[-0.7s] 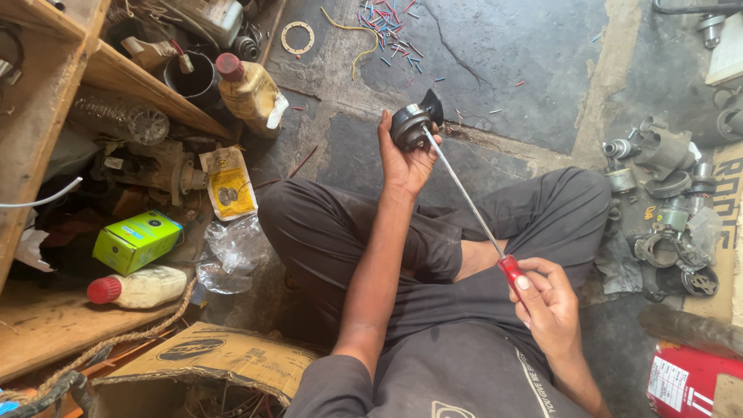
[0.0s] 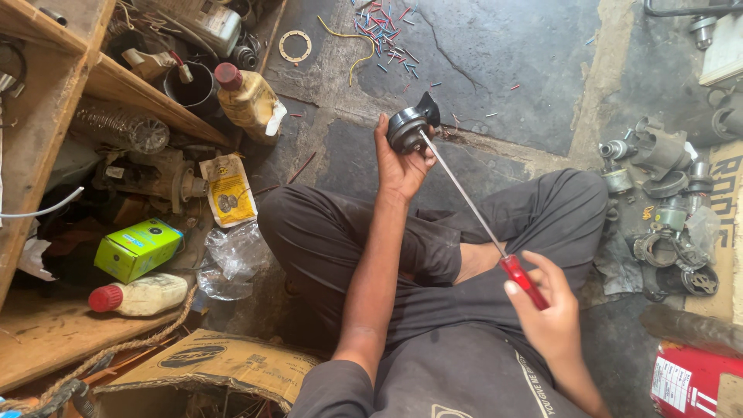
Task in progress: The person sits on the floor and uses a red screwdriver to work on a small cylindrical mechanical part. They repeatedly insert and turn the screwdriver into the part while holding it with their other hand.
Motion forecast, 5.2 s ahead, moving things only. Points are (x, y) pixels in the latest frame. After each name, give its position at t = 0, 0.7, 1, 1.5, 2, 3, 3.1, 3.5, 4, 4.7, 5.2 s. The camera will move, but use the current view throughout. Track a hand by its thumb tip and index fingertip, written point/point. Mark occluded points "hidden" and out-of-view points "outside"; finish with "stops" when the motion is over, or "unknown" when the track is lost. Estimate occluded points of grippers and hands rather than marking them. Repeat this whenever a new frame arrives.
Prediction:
small black cylindrical horn: (412, 125) (423, 126) (420, 125) (429, 126) (431, 127) (450, 135) (451, 135) (460, 141) (468, 145) (465, 149) (459, 149)
long red-handled screwdriver: (484, 225) (486, 222) (487, 219) (491, 218) (492, 221) (498, 237) (497, 237) (499, 241) (507, 239) (508, 236) (502, 237)
left hand: (378, 115)/(419, 119) (391, 117)/(422, 110) (390, 116)/(423, 111) (401, 117)/(426, 111) (404, 118)/(427, 112) (426, 124)/(444, 117) (428, 124)/(445, 117) (438, 129)/(456, 123) (446, 132)/(463, 128) (444, 138)/(459, 134) (436, 133)/(459, 133)
right hand: (519, 283)/(526, 256) (511, 276)/(519, 254) (505, 272)/(525, 255) (503, 260)/(523, 247) (507, 253)/(511, 252) (502, 244)/(494, 242) (503, 244)/(496, 243) (502, 239)/(495, 235) (499, 234)/(502, 231) (478, 165)/(470, 167) (484, 188)/(477, 191)

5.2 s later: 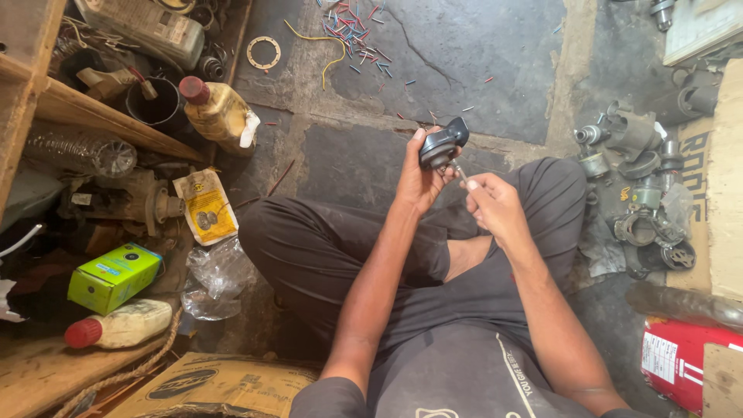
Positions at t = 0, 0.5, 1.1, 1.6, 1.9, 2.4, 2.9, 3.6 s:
left hand: (418, 129)/(441, 126) (418, 129)/(436, 121) (419, 128)/(436, 121) (423, 130)/(433, 121) (426, 131)/(435, 124) (428, 133)/(442, 128) stops
right hand: (471, 181)/(464, 184) (470, 173)/(460, 176) (466, 174)/(454, 180) (456, 177)/(462, 179) (462, 177)/(454, 184) (455, 184)/(461, 187) (460, 184)/(463, 188) (516, 157)/(514, 151)

